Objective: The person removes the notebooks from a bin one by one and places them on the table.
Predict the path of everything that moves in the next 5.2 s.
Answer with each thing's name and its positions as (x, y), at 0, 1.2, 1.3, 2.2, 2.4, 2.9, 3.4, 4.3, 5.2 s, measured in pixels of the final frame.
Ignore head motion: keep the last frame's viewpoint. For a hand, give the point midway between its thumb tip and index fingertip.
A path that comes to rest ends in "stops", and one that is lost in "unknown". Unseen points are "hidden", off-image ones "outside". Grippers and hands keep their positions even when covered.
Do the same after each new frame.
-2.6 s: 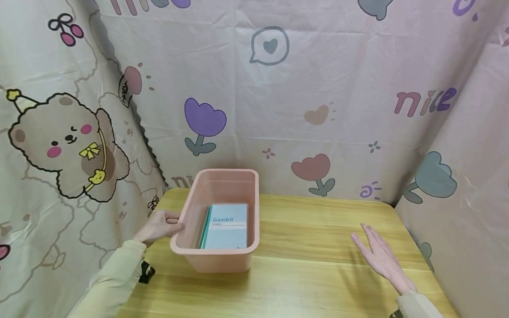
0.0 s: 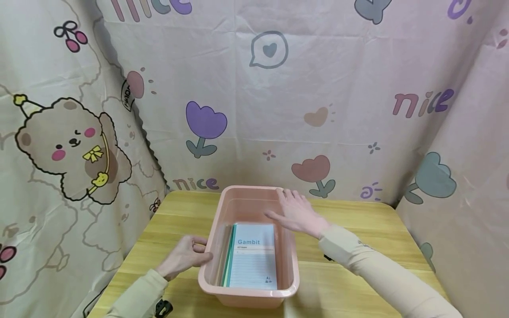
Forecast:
right hand: (266, 202) (233, 204) (232, 206) (232, 227) (231, 235) (231, 240) (232, 239) (230, 230) (230, 225)

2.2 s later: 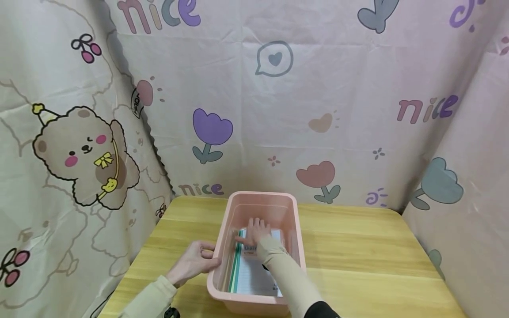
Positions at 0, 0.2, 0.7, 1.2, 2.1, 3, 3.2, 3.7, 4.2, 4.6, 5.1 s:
light blue notebook: (256, 263) (256, 263) (254, 260) (254, 259) (255, 254) (258, 250) (258, 247) (259, 233) (264, 214) (283, 203) (316, 204)
right hand: (238, 232) (236, 240) (236, 245) (237, 244) (236, 235) (235, 230) (234, 226) (233, 210) (237, 191) (256, 180) (289, 179)

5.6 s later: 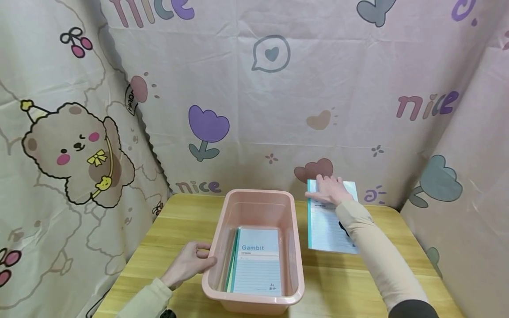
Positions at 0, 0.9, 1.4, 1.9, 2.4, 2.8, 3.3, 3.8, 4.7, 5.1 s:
light blue notebook: (332, 217) (330, 248) stops
right hand: (309, 190) (307, 225) (309, 228) (306, 222) (314, 201) (291, 190) (254, 199) (238, 208) (236, 230) (234, 244)

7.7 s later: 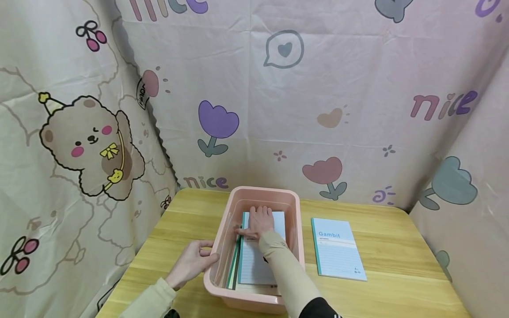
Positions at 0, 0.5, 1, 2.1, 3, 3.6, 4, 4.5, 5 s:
light blue notebook: (262, 248) (263, 245) (263, 238) (273, 207) (347, 224) (384, 246) (396, 256) (391, 260) (391, 260)
right hand: (239, 226) (240, 222) (238, 213) (244, 180) (314, 195) (353, 217) (366, 229) (363, 222) (361, 220)

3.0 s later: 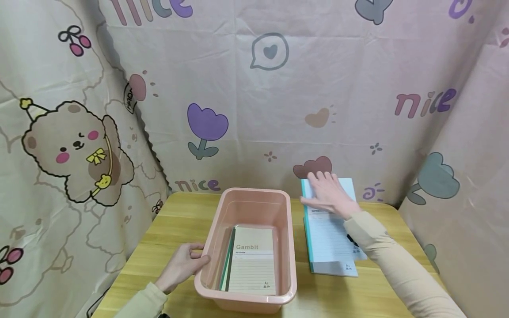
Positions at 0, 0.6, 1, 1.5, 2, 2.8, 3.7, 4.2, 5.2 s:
light blue notebook: (333, 221) (371, 241) (383, 251) (378, 255) stops
right hand: (303, 194) (342, 214) (355, 225) (353, 219) (350, 218) (322, 207) (272, 201) (242, 208) (229, 227)

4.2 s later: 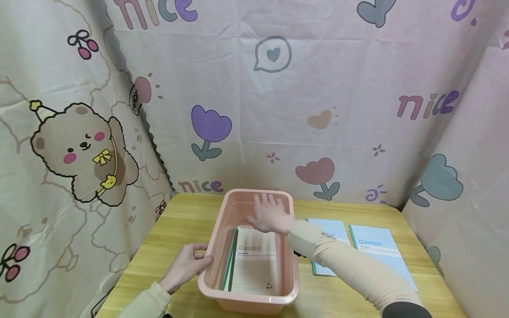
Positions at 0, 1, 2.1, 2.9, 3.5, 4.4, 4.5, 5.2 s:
beige notebook: (254, 260) (254, 260) (254, 260) (251, 255) (253, 255) (254, 252) (253, 251) (253, 236)
right hand: (245, 209) (231, 228) (234, 243) (233, 241) (233, 237) (233, 233) (233, 232) (228, 214)

